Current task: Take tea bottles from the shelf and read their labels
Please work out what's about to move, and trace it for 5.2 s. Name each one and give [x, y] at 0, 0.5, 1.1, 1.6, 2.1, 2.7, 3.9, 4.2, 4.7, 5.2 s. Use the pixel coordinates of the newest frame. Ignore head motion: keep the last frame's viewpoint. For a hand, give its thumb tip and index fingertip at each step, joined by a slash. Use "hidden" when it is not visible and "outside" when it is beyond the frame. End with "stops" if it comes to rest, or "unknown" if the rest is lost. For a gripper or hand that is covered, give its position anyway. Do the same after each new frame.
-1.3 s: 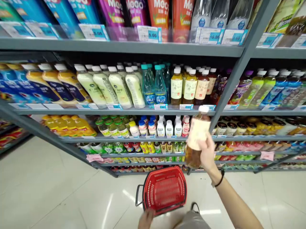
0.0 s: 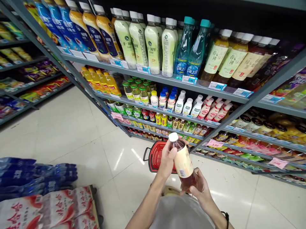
brown tea bottle with cream label: [183, 163] [207, 170] [201, 172] [200, 172] [202, 173] [195, 169] [196, 167] [194, 166] [196, 173] [193, 171]
left hand: [177, 147]/[181, 138] [212, 160]/[205, 149] [195, 150]/[193, 144] [186, 149]/[191, 147] [186, 151]/[190, 148] [183, 148]/[185, 143] [185, 155]/[186, 139] [186, 154]/[186, 140] [189, 171]/[191, 153] [183, 156]/[186, 141]
right hand: [190, 187]/[190, 178] [207, 187]/[218, 180] [213, 194]/[204, 177] [208, 192]/[218, 176] [210, 192]/[218, 175] [217, 182]/[202, 190] [208, 190]/[204, 180] [206, 189]/[204, 178] [199, 191]/[210, 178] [210, 194]/[197, 183]

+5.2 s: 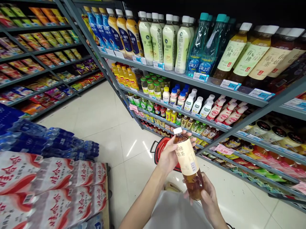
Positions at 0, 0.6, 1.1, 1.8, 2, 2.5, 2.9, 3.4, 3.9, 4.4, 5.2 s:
brown tea bottle with cream label: [188, 163] [191, 162] [184, 162] [186, 160] [187, 161] [184, 164] [183, 165] [186, 160] [186, 165] [184, 164] [182, 162]
left hand: [179, 145]/[185, 133] [180, 140]/[184, 132] [172, 135]/[178, 133] [175, 136]/[180, 135] [176, 137]/[181, 135] [173, 136]/[179, 136] [169, 137]/[175, 136] [172, 139]/[175, 137] [175, 139]/[178, 139] [174, 136]/[175, 139] [175, 136]/[175, 137]
right hand: [202, 190]/[192, 178] [211, 176]/[187, 184] [199, 191]/[207, 178] [205, 169]/[189, 180] [202, 174]/[187, 184] [204, 176]/[195, 176] [201, 194]/[209, 185] [204, 180]/[207, 168] [203, 177]/[192, 194] [193, 187]/[202, 173] [201, 173]/[189, 181]

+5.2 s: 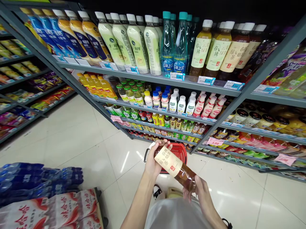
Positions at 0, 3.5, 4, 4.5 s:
brown tea bottle with cream label: [174, 167] [188, 158] stops
brown tea bottle with cream label: [234, 55] [234, 55] [236, 49] [264, 71]
left hand: [160, 142]/[161, 144] [207, 121]/[209, 124] [252, 51]/[260, 10] [302, 72]/[278, 39]

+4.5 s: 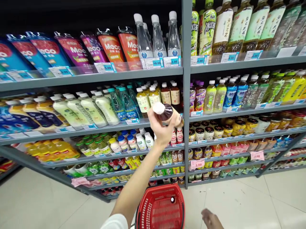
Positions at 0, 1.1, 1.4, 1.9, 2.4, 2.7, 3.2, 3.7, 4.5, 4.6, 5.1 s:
brown tea bottle with cream label: [168, 115] [187, 186] [187, 187] [180, 186] [178, 187] [176, 188] [180, 191] [178, 192] [172, 194] [172, 194] [174, 196]
left hand: [176, 117]/[157, 104] [175, 179]/[172, 162] [173, 180]/[171, 164] [162, 167]/[168, 160] [158, 165]/[165, 161] [149, 163]/[160, 166] [142, 163]/[159, 167] [152, 172]/[159, 174] [152, 170]/[155, 172] stops
right hand: [194, 195]/[193, 200] [196, 209]/[205, 196] [196, 212]/[205, 197] [196, 205]/[189, 202] [192, 206]/[184, 202] [189, 216]/[194, 194] [192, 219]/[200, 202] [194, 214]/[195, 198] outside/[184, 221] [190, 228]/[182, 223] [196, 215]/outside

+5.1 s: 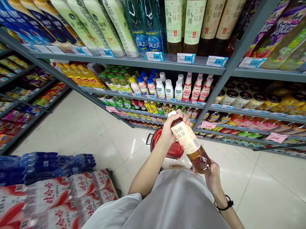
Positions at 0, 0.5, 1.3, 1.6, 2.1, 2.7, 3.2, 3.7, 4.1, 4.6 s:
brown tea bottle with cream label: [189, 142] [188, 140] [189, 139] [186, 138] [189, 137] [186, 136] [189, 136] [190, 136] [192, 135] [192, 132]
left hand: [182, 115]/[180, 119] [181, 114]/[180, 119] [180, 113]/[180, 116] [176, 110]/[175, 116] [178, 110]/[188, 112] [175, 106]/[185, 114] [170, 104]/[183, 113] [174, 107]/[191, 103] [182, 114]/[187, 97] [187, 116]/[186, 105]
right hand: [212, 163]/[194, 165] [194, 166]/[203, 150] [211, 153]/[190, 173] [208, 153]/[188, 156] [202, 162]/[192, 153] [191, 163]/[190, 151] [196, 160]/[211, 150] [200, 164]/[202, 156] [211, 154]/[191, 155] [196, 160]/[195, 150]

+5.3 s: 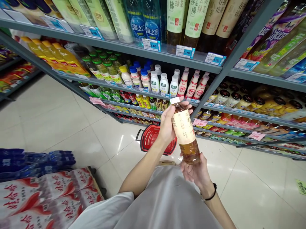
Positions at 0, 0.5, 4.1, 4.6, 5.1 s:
brown tea bottle with cream label: [185, 131] [183, 131] [173, 138] stops
brown tea bottle with cream label: [212, 20] [212, 20] outside [245, 8] [248, 73]
left hand: [175, 105]/[183, 100] [165, 101]/[178, 101] [236, 16]/outside [233, 18]/outside [259, 49]/[225, 39]
right hand: [201, 152]/[179, 158] [184, 156]/[199, 143] unknown

